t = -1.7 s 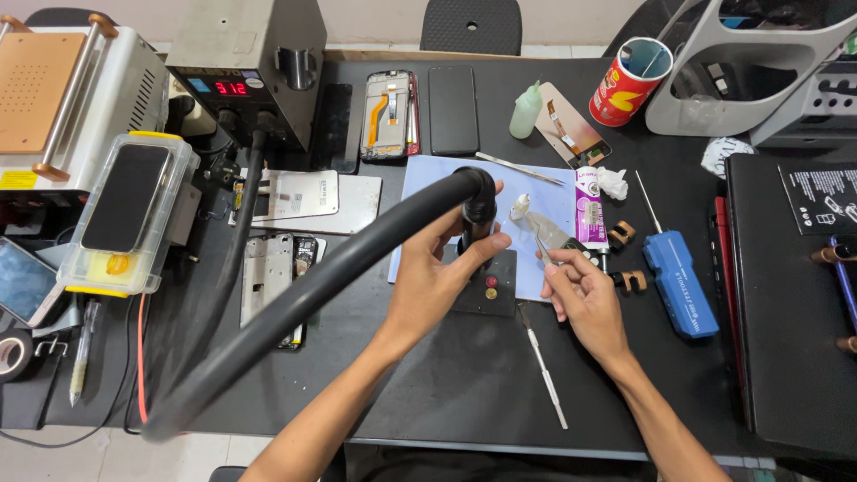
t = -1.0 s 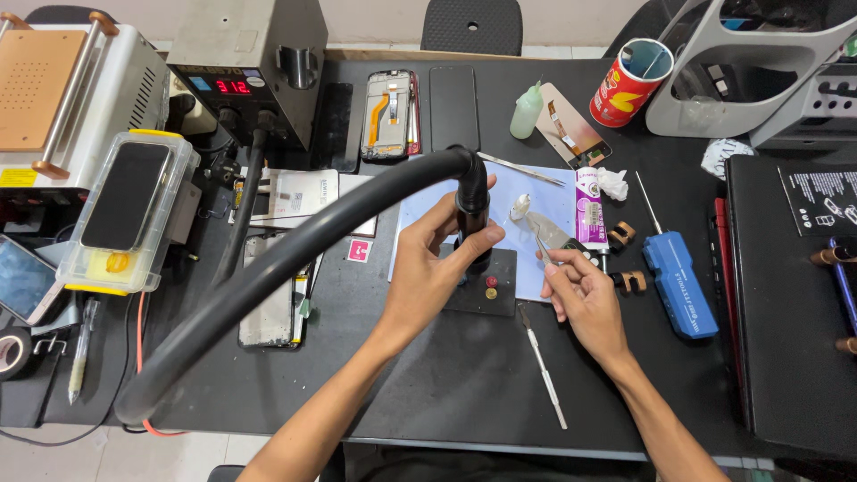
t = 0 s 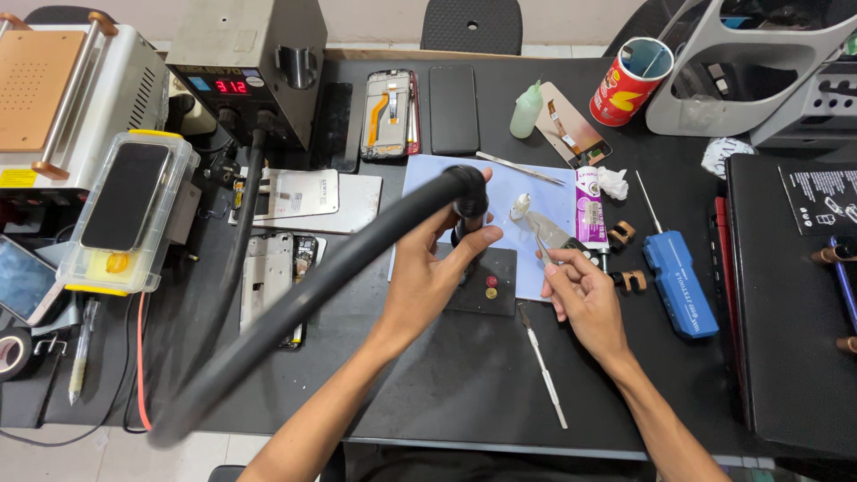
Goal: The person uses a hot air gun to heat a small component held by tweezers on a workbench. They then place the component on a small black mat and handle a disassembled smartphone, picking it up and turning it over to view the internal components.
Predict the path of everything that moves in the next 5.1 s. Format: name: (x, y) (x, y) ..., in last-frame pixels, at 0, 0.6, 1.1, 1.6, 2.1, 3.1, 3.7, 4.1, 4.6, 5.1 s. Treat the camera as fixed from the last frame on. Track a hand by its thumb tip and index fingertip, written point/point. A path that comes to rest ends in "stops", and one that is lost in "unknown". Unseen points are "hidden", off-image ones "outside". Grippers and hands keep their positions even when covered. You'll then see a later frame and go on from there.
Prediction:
black hot air gun with hose: (470, 210) (469, 205) (475, 203) (479, 206) (476, 212) (461, 193) (464, 196) stops
curved metal tweezers: (546, 254) (547, 254) (547, 254) (547, 254) (518, 281) (504, 277) (507, 276) (522, 267) (549, 265) (541, 269)
left hand: (498, 235)/(486, 180) (498, 235)/(486, 173) (504, 240)/(492, 181) (503, 240)/(490, 213) (500, 242)/(486, 183) (491, 225)/(477, 212) (495, 231)/(484, 176) stops

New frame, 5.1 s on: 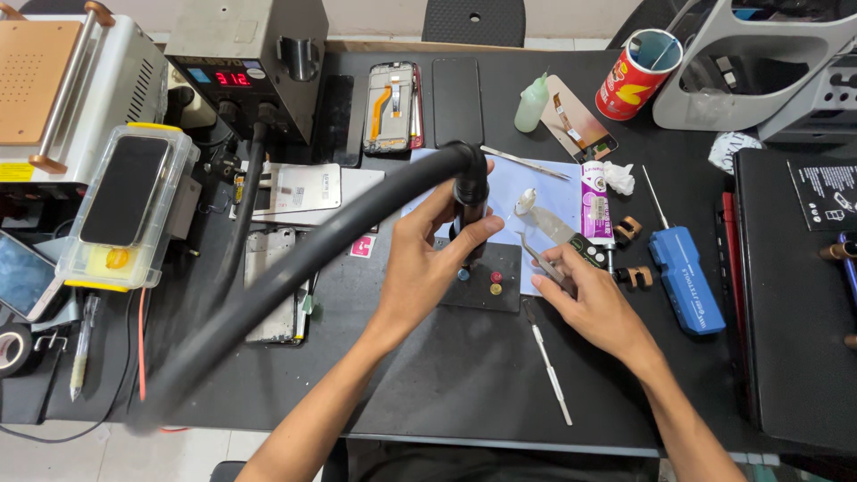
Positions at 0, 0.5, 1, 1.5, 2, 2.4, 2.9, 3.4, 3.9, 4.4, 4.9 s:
left hand: (500, 226)/(489, 172) (507, 233)/(497, 169) (505, 234)/(495, 184) (507, 238)/(494, 185) (507, 237)/(497, 175) (505, 236)/(491, 194) (502, 239)/(491, 210) (513, 240)/(502, 179) stops
right hand: (537, 282)/(545, 267) (561, 275)/(562, 254) (564, 273)/(565, 259) (556, 276)/(557, 261) (554, 278)/(555, 263) (554, 278)/(556, 265) (557, 276)/(560, 263) stops

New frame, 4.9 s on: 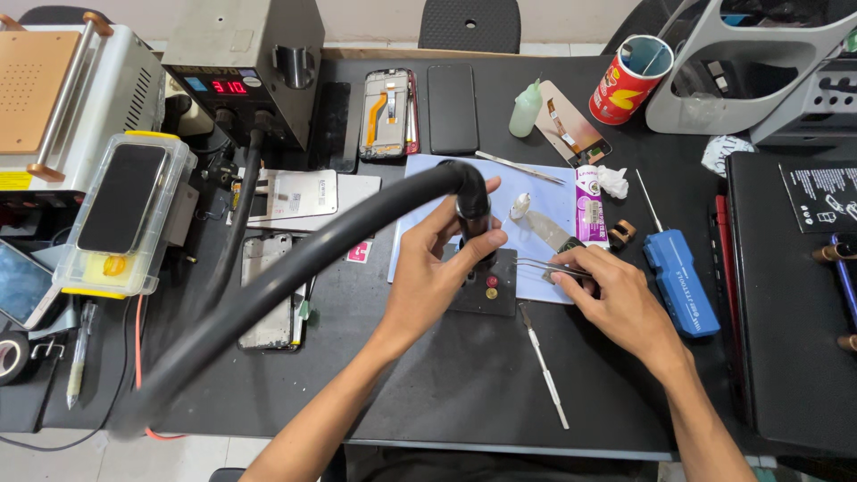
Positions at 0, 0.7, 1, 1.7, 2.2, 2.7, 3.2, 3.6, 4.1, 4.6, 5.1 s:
curved metal tweezers: (550, 268) (550, 267) (552, 267) (551, 267) (549, 268) (547, 268) (539, 271) (515, 272) (505, 275) stops
right hand: (556, 280)/(556, 263) (556, 280)/(556, 264) (558, 279)/(558, 264) (555, 278)/(556, 263) (554, 280)/(555, 266) (552, 281)/(555, 267) (545, 283)/(547, 268) (530, 276)/(529, 270) (518, 278)/(522, 272) stops

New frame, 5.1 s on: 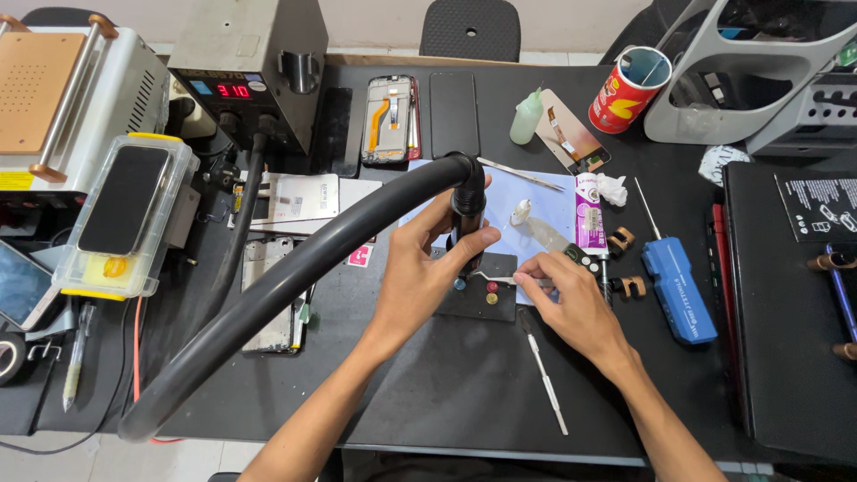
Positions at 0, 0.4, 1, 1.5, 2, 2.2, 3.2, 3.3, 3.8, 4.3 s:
curved metal tweezers: (506, 280) (506, 279) (505, 280) (507, 281) (522, 273) (521, 275) (521, 273) (522, 274) (522, 273) (515, 277)
right hand: (518, 279)/(524, 275) (518, 278)/(522, 272) (518, 278)/(521, 276) (518, 278)/(523, 276) (534, 271)/(543, 274) (532, 272)/(543, 275) (532, 272)/(545, 280) (533, 272)/(546, 278) (533, 273)/(543, 268) (524, 276)/(536, 277)

